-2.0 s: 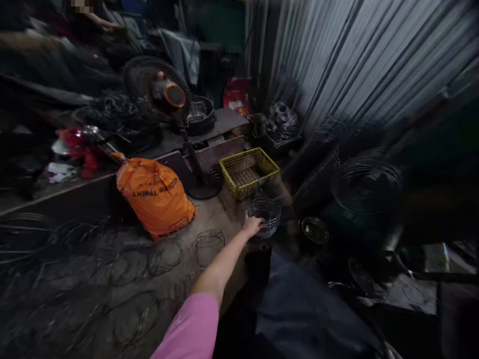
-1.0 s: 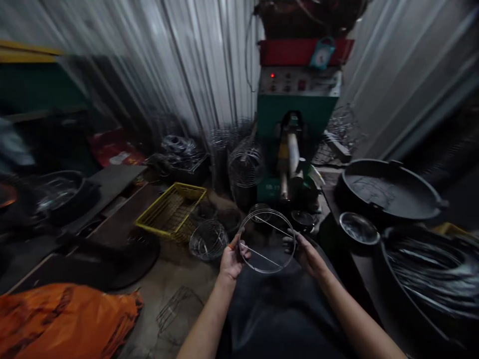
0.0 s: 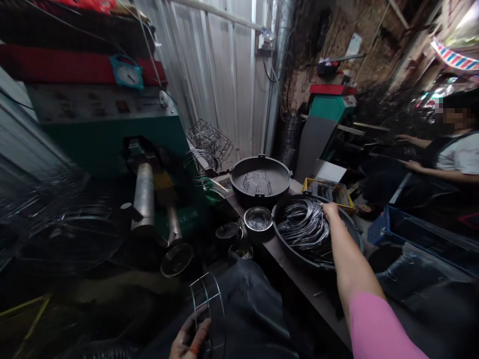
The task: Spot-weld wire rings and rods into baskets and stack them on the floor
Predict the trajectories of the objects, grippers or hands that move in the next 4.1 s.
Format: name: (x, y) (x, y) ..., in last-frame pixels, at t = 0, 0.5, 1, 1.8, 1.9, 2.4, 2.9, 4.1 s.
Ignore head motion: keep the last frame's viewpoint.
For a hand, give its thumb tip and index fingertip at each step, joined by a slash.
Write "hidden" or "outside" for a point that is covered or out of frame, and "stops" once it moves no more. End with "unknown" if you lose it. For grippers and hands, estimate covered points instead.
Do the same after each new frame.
round wire basket: (206, 314) (183, 331) (153, 313) (137, 336) (134, 338) (128, 300) (142, 283) (154, 269)
U-shaped wire handle: hidden (337, 203) (215, 298) (183, 312) (186, 302) (180, 265) (182, 262) (184, 241)
left hand: (209, 322)/(206, 308) (177, 332)/(176, 314) (125, 316)/(163, 298) (134, 329)/(137, 311) (134, 333)/(135, 312) (156, 290)/(154, 275) (146, 281)/(146, 269) (155, 263)/(153, 254)
right hand: (318, 200)/(321, 203) (344, 199)/(340, 201) (228, 261)/(226, 259) (195, 269)/(189, 271) (200, 256)/(197, 254) (197, 249)/(199, 247) (192, 240)/(192, 241) (193, 231)/(192, 233)

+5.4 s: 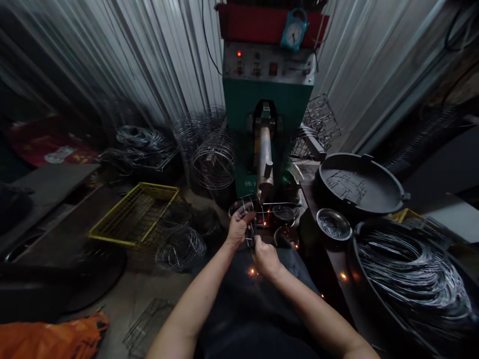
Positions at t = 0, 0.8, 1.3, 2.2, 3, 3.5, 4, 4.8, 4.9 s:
round wire basket: (249, 223) (249, 220) (250, 217) (252, 217) (252, 218) (248, 225) (238, 265) (232, 254) (234, 253)
U-shaped wire handle: (278, 212) (276, 213) (275, 210) (275, 206) (274, 206) (277, 215) (282, 243) (257, 250) (256, 249)
left hand: (256, 213)/(252, 204) (253, 209)/(251, 205) (253, 206)/(250, 201) (255, 201)/(252, 198) (255, 201)/(252, 199) (249, 211)/(247, 207) (212, 270)/(234, 254) (237, 248)/(236, 238) (238, 245)/(238, 234)
right hand: (250, 249)/(249, 244) (284, 213)/(281, 211) (283, 207)/(280, 207) (283, 203)/(281, 203) (283, 204)/(281, 204) (295, 216)/(295, 215) (306, 224)/(306, 227) (262, 246)/(255, 245) (256, 243)/(251, 242)

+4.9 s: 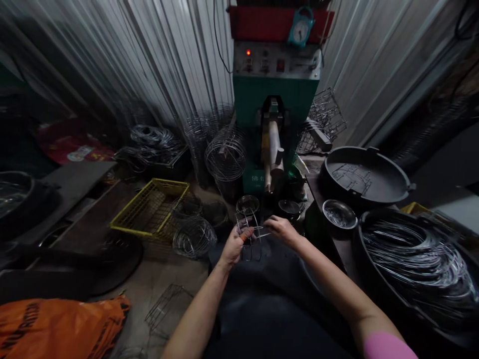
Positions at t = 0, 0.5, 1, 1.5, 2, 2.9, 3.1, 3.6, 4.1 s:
round wire basket: (249, 235) (257, 211) (262, 201) (262, 201) (264, 202) stops
U-shaped wire handle: (268, 232) (277, 209) (279, 196) (278, 195) (281, 194) stops
left hand: (252, 228)/(251, 220) (264, 209)/(261, 207) (268, 200)/(265, 200) (269, 198)/(265, 198) (269, 198)/(266, 199) (266, 192)/(263, 195) (266, 191)/(263, 194) (265, 187)/(263, 191) (264, 187)/(263, 191)
right hand: (267, 228)/(263, 227) (276, 203)/(277, 205) (278, 192)/(280, 196) (278, 190)/(280, 193) (282, 192)/(282, 190) (282, 192)/(288, 195) (282, 189)/(287, 193) stops

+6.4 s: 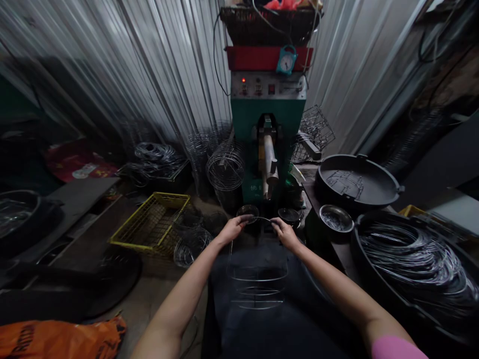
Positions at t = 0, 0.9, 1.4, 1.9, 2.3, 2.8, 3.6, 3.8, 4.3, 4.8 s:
round wire basket: (257, 284) (266, 272) (270, 260) (269, 263) (272, 261) (253, 253) (265, 250) (268, 246) (271, 247) (273, 247)
U-shaped wire handle: (258, 220) (267, 207) (269, 201) (267, 202) (268, 201) (266, 221) (267, 228) (263, 224) (274, 227) (275, 227)
left hand: (249, 222)/(249, 216) (257, 212)/(264, 205) (259, 206)/(265, 201) unknown
right hand: (273, 224)/(269, 223) (277, 212)/(274, 209) (280, 206)/(276, 203) (278, 205)/(276, 205) (279, 205)/(278, 208) (282, 224)/(279, 212) (422, 349)/(429, 348) outside/(448, 351) outside/(402, 342) (428, 358)/(428, 349)

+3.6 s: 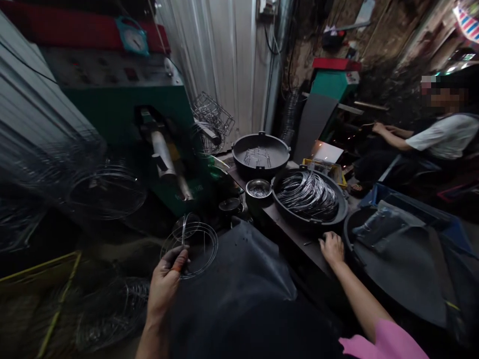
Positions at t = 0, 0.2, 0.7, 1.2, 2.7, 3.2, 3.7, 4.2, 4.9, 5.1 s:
round wire basket: (191, 249) (193, 244) (197, 243) (200, 241) (191, 247) (188, 260) (185, 261) (188, 267) (183, 268) (183, 269)
U-shaped wire handle: (185, 227) (178, 226) (193, 222) (195, 222) (183, 228) (181, 238) (183, 239) (196, 244) (194, 245) (192, 245)
dark pliers: hidden hidden hidden hidden (314, 228) (214, 254) (203, 252) (215, 250) (213, 255) (212, 257)
left hand: (187, 252)/(186, 246) (183, 250)/(181, 245) (194, 249)/(191, 246) (196, 248)/(192, 245) (186, 246)/(187, 241) (181, 263)/(186, 258) (185, 264)/(188, 261) (196, 263)/(200, 269) stops
right hand: (322, 238)/(325, 235) (330, 237)/(331, 230) (321, 250)/(315, 243) (325, 241)/(325, 236) (316, 238)/(308, 234) (217, 257)/(218, 262) (204, 261)/(200, 260) (217, 258)/(225, 257) unknown

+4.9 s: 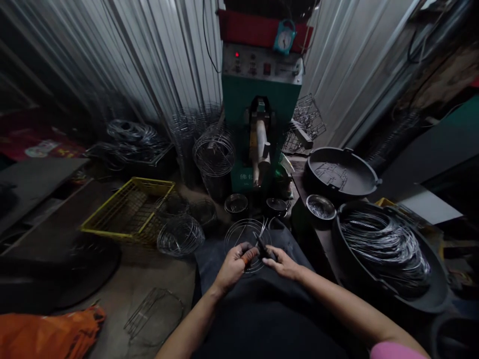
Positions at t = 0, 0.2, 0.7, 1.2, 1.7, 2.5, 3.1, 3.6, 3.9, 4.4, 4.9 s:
round wire basket: (246, 245) (245, 246) (248, 246) (258, 245) (259, 246) (260, 269) (262, 269) (256, 265) (256, 263) (258, 254) (262, 241)
U-shaped wire handle: (260, 232) (258, 231) (270, 233) (271, 230) (270, 227) (256, 204) (258, 205) (259, 200) (258, 199) (259, 193) (260, 186)
dark pliers: (267, 249) (265, 250) (279, 247) (363, 306) hidden hidden hidden hidden hidden hidden hidden
left hand: (258, 249)/(257, 255) (256, 248)/(255, 255) (268, 251)/(266, 258) (267, 246)/(263, 249) (263, 243)/(259, 248) (243, 210)/(245, 205) (247, 207)/(250, 205) (247, 202)/(251, 201) (248, 201)/(251, 200) (247, 194)/(251, 193) (249, 187)/(251, 188)

